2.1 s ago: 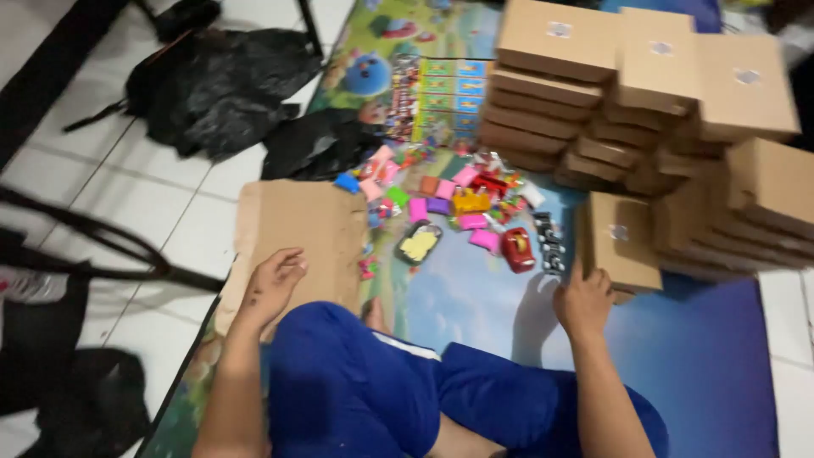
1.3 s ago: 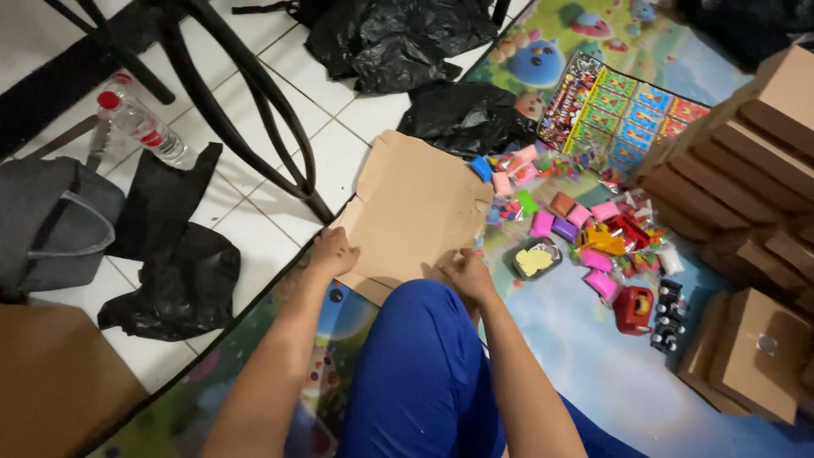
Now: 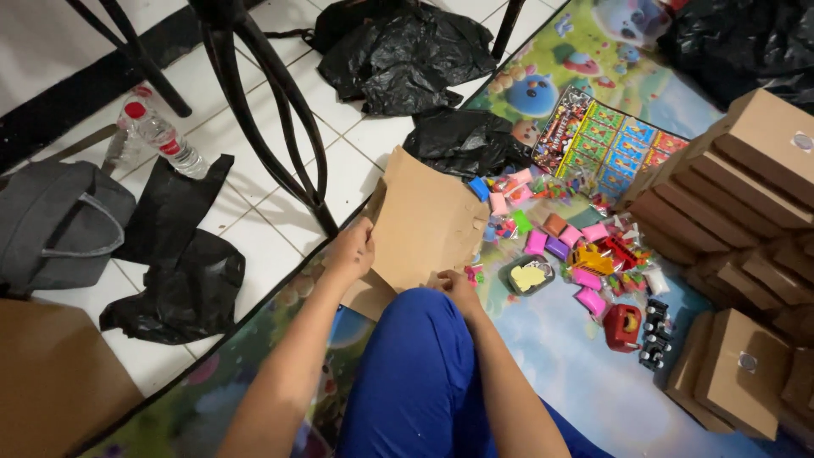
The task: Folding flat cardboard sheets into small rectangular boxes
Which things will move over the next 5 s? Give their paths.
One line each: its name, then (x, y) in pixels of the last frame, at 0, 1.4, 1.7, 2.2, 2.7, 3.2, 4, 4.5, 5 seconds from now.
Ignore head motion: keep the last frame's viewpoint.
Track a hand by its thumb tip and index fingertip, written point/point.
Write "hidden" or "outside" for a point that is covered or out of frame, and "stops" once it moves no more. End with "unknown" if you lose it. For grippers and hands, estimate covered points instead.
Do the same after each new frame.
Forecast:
brown die-cut cardboard box sheet: (426, 226) (623, 340) (629, 329) (635, 331) (638, 331) (635, 335) (614, 358) (608, 330) (615, 321)
left hand: (370, 236)/(370, 238) (568, 305)/(551, 303) (559, 300)/(545, 305) (567, 299)/(547, 321) (560, 291)/(539, 319) (541, 259)/(568, 282) (571, 269)/(585, 292) (554, 271)/(555, 273) (570, 287)/(557, 284)
right hand: (432, 289)/(438, 277) (648, 384)/(651, 378) (706, 394)/(664, 370) (643, 369)/(621, 377) (649, 367)/(639, 381) (661, 371)/(644, 381) (664, 377)/(688, 363) (640, 385)/(670, 358) (669, 380)/(671, 367)

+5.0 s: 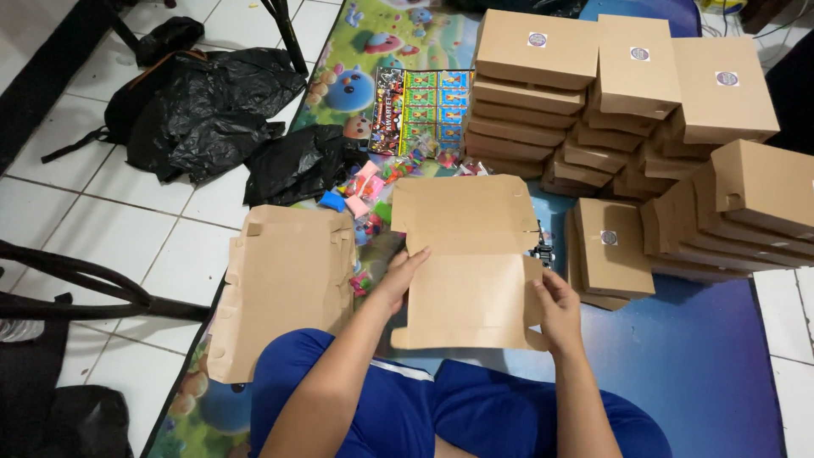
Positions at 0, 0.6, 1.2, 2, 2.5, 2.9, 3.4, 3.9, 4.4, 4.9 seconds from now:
brown die-cut cardboard box sheet: (466, 261) (470, 251) (473, 248) (462, 238) (464, 237) (467, 238) (480, 237) (486, 230) (498, 242) (483, 255)
left hand: (428, 249)/(424, 250) (406, 245)/(415, 250) (441, 282)/(442, 271) (432, 272)/(435, 263) (446, 277)/(449, 266) (438, 268)/(425, 266) (444, 268)/(435, 261) (460, 273)/(455, 274) (409, 237)/(420, 245) (433, 266)/(431, 249)
right hand: (539, 284)/(536, 272) (547, 292)/(555, 260) (542, 293)/(536, 276) (494, 303)/(498, 290) (504, 296)/(504, 297) (502, 295)/(506, 307) (510, 293)/(518, 287) (519, 292)/(528, 284) (540, 307)/(550, 296) (531, 322)/(538, 311)

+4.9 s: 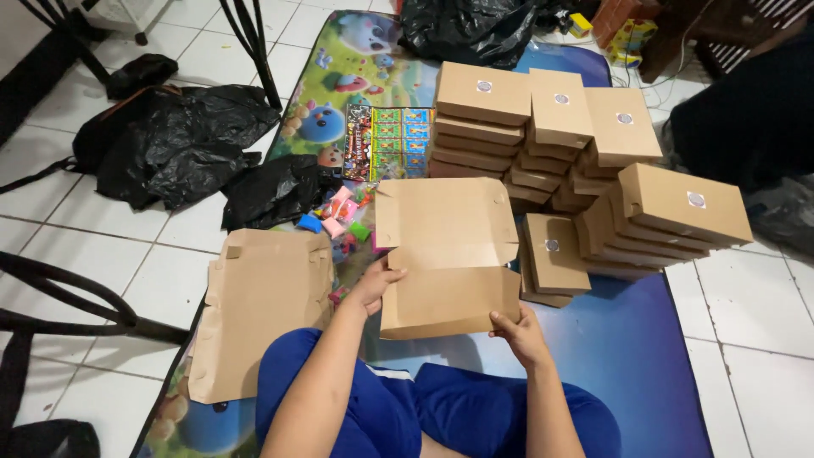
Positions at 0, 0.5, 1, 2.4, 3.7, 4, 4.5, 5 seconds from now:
brown die-cut cardboard box sheet: (448, 260) (441, 252) (451, 264) (440, 294) (442, 280) (458, 251) (439, 253) (437, 245)
left hand: (405, 271)/(402, 257) (399, 268)/(396, 251) (407, 270)/(404, 257) (397, 283)/(392, 273) (400, 286)/(390, 278) (404, 269)/(406, 266) (414, 267)/(415, 256) (391, 249)/(394, 243)
right hand: (491, 314)/(497, 304) (499, 313)/(506, 283) (504, 299)/(503, 291) (480, 330)/(477, 298) (481, 327)/(481, 294) (498, 306)/(500, 293) (458, 305)/(459, 306) (464, 299)/(464, 300)

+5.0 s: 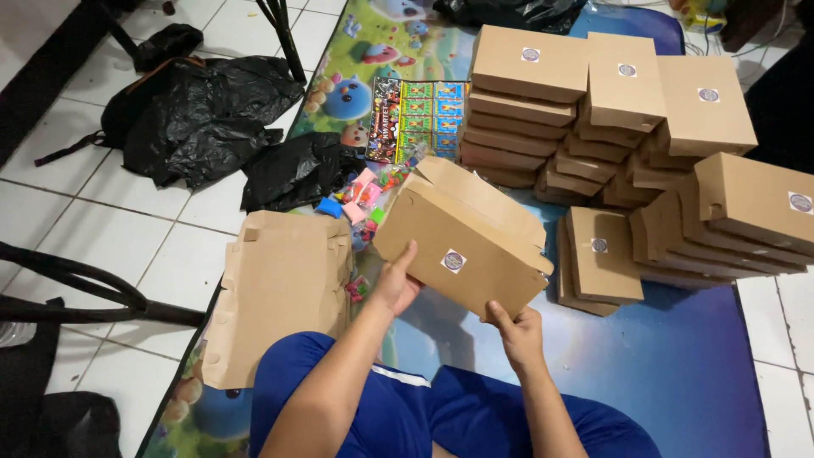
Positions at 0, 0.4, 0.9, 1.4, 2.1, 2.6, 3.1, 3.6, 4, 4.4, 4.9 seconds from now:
brown die-cut cardboard box sheet: (464, 242) (473, 244) (468, 246) (481, 243) (439, 247) (433, 264) (448, 266) (447, 277) (449, 283) (446, 282) (471, 278)
left hand: (412, 244)/(416, 236) (412, 245)/(418, 239) (449, 276)/(457, 271) (391, 233)/(418, 228) (390, 241)/(424, 240) (389, 238)/(422, 238) (386, 238)/(417, 241) (398, 241)/(414, 235) (409, 243)/(419, 251) (394, 244)/(411, 250) (413, 248)/(423, 277)
right hand: (492, 304)/(492, 305) (506, 302)/(513, 296) (490, 307)/(490, 303) (506, 311)/(503, 310) (471, 338)/(475, 309) (507, 317)/(549, 280) (490, 326)/(493, 307) (474, 347)/(479, 302) (476, 344)/(474, 315) (480, 347)/(473, 332) (487, 347)/(486, 325)

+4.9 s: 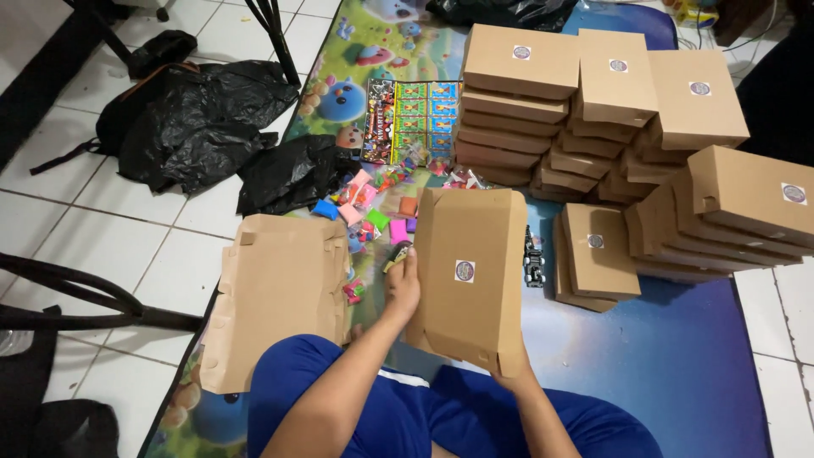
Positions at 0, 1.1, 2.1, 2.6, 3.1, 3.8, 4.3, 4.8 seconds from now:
brown die-cut cardboard box sheet: (468, 277) (462, 280) (406, 300) (437, 277) (442, 283) (457, 302) (461, 324) (465, 338)
left hand: (411, 248)/(421, 276) (400, 248)/(434, 265) (351, 230)/(372, 232) (351, 228)/(369, 237) (322, 226)/(354, 232) (437, 269)/(403, 245) (446, 319)/(450, 287) (446, 313)/(437, 302)
right hand: (485, 346)/(484, 324) (462, 361)/(477, 331) (500, 308)/(493, 288) (516, 311)/(530, 282) (507, 321)/(519, 290) (495, 329)/(506, 299) (492, 332)/(490, 304) (496, 324)/(506, 311)

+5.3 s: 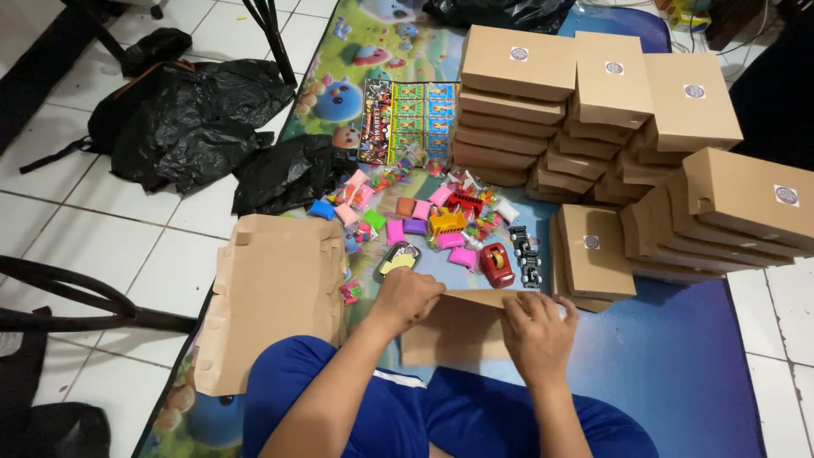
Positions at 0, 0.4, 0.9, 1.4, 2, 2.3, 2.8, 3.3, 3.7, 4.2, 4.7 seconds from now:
brown die-cut cardboard box sheet: (464, 323) (483, 263) (461, 260) (481, 277) (478, 272) (467, 269) (467, 266) (450, 248) (440, 242) (447, 248) (450, 250)
left hand: (435, 295)/(432, 296) (455, 296)/(429, 298) (451, 286)/(462, 286) (467, 308)/(472, 318) (459, 297)/(464, 307) (450, 287)/(455, 289) (433, 276)/(445, 271) (420, 257)/(427, 261) (417, 253)/(418, 257) (423, 256)/(426, 261) (425, 256)/(428, 262)
right hand: (507, 309)/(508, 297) (546, 307)/(541, 300) (482, 313)/(490, 292) (478, 314)/(480, 304) (473, 313)/(475, 310) (464, 315)/(465, 310) (467, 312)/(469, 302) (487, 312)/(488, 301) (485, 311)/(492, 301) (486, 312)/(482, 308) (489, 306)/(490, 303)

